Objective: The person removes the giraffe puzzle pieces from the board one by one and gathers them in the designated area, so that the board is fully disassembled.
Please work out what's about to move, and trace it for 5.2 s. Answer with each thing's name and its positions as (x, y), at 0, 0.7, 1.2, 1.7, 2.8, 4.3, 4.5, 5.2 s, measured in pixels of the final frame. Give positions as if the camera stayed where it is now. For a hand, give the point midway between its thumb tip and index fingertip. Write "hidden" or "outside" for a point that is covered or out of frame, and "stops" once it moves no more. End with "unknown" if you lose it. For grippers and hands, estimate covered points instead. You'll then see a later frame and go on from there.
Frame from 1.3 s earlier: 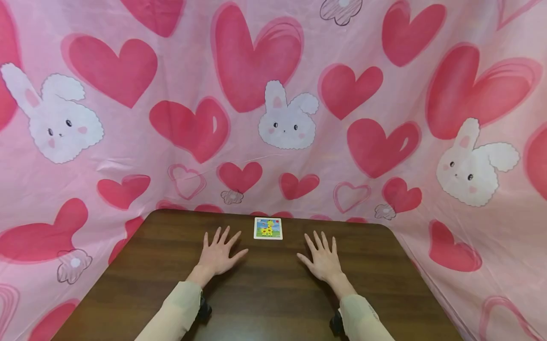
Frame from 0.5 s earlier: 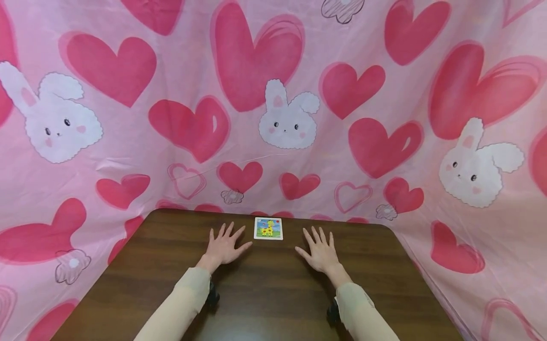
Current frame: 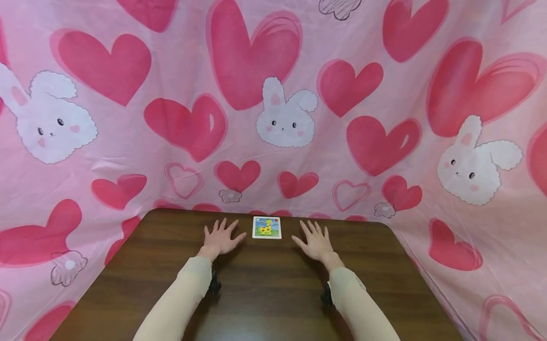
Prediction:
giraffe puzzle board: (267, 227) (267, 227) (267, 227) (266, 227) (254, 244) (242, 253) stops
blue and white corner puzzle piece: (259, 222) (259, 222) (260, 221) (260, 222) (247, 237) (234, 246) stops
blue and yellow giraffe-head puzzle piece: (268, 222) (268, 222) (268, 221) (268, 222) (256, 237) (244, 246) stops
blue corner puzzle piece with red mark: (275, 222) (275, 222) (276, 221) (275, 222) (264, 237) (253, 245) stops
left hand: (239, 229) (246, 232) (253, 232) (257, 235) (244, 254) (230, 257) unknown
right hand: (298, 231) (283, 231) (275, 232) (274, 235) (260, 255) (253, 254) (250, 255) (249, 256)

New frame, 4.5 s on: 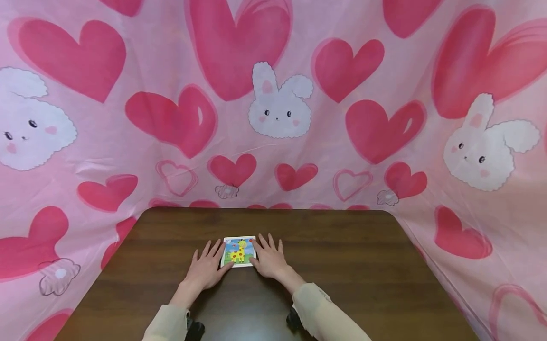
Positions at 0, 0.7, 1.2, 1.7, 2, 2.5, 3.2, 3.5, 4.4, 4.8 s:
right hand: (250, 252) (248, 253) (246, 252) (238, 247) (231, 247) stops

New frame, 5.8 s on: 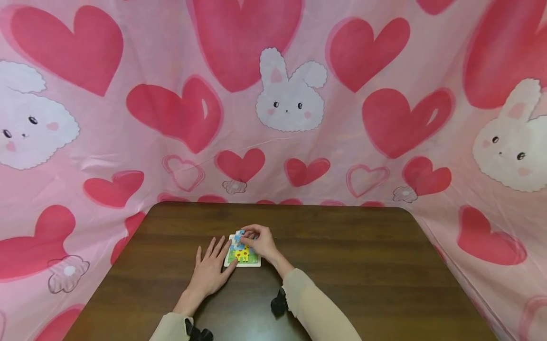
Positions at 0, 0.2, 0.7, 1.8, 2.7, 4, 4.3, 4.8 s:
blue and white corner puzzle piece: (239, 237) (244, 234) (266, 228) (297, 229) stops
right hand: (239, 237) (243, 235) (267, 228) (299, 230) (297, 231) (246, 246) (242, 247) (240, 249)

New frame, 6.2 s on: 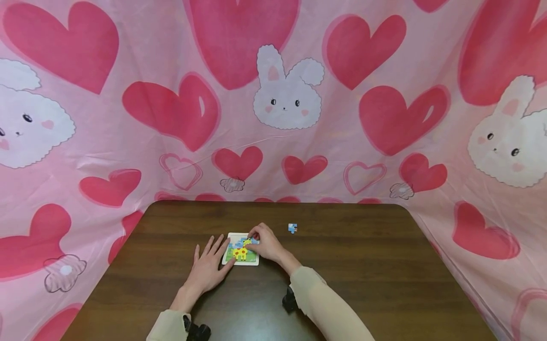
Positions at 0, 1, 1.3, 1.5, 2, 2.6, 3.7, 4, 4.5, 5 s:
blue and yellow giraffe-head puzzle piece: (247, 242) (250, 242) (251, 242) (251, 242) (255, 239) (258, 236) (281, 234) stops
right hand: (245, 245) (249, 244) (248, 246) (250, 246) (253, 242) (256, 239) (283, 237) stops

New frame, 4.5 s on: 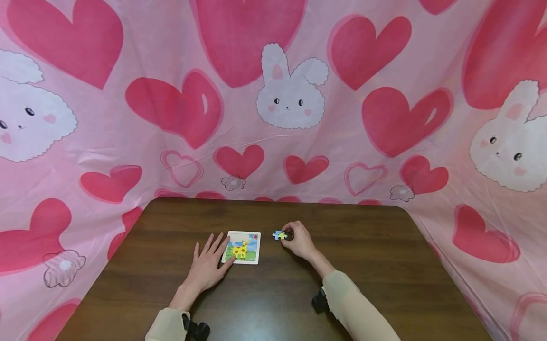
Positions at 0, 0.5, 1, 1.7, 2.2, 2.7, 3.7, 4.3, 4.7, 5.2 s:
blue and yellow giraffe-head puzzle piece: (280, 235) (280, 236) (277, 234) (279, 237) (280, 236) (301, 228) (325, 230) stops
right hand: (282, 239) (281, 240) (277, 240) (280, 240) (281, 239) (303, 232) (328, 233) (322, 230) (297, 234) (262, 241)

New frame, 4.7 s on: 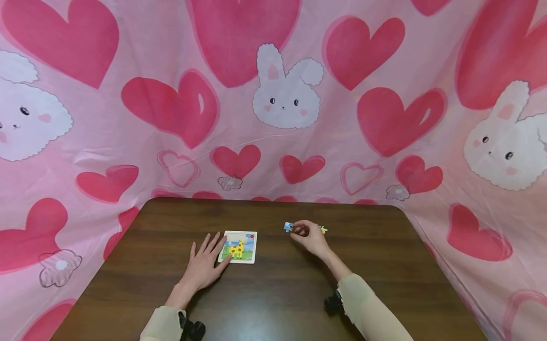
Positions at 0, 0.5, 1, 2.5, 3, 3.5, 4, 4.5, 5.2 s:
right hand: (293, 234) (259, 240) (246, 245) (247, 246) (247, 245) (247, 246) (247, 243) (246, 242) (251, 239)

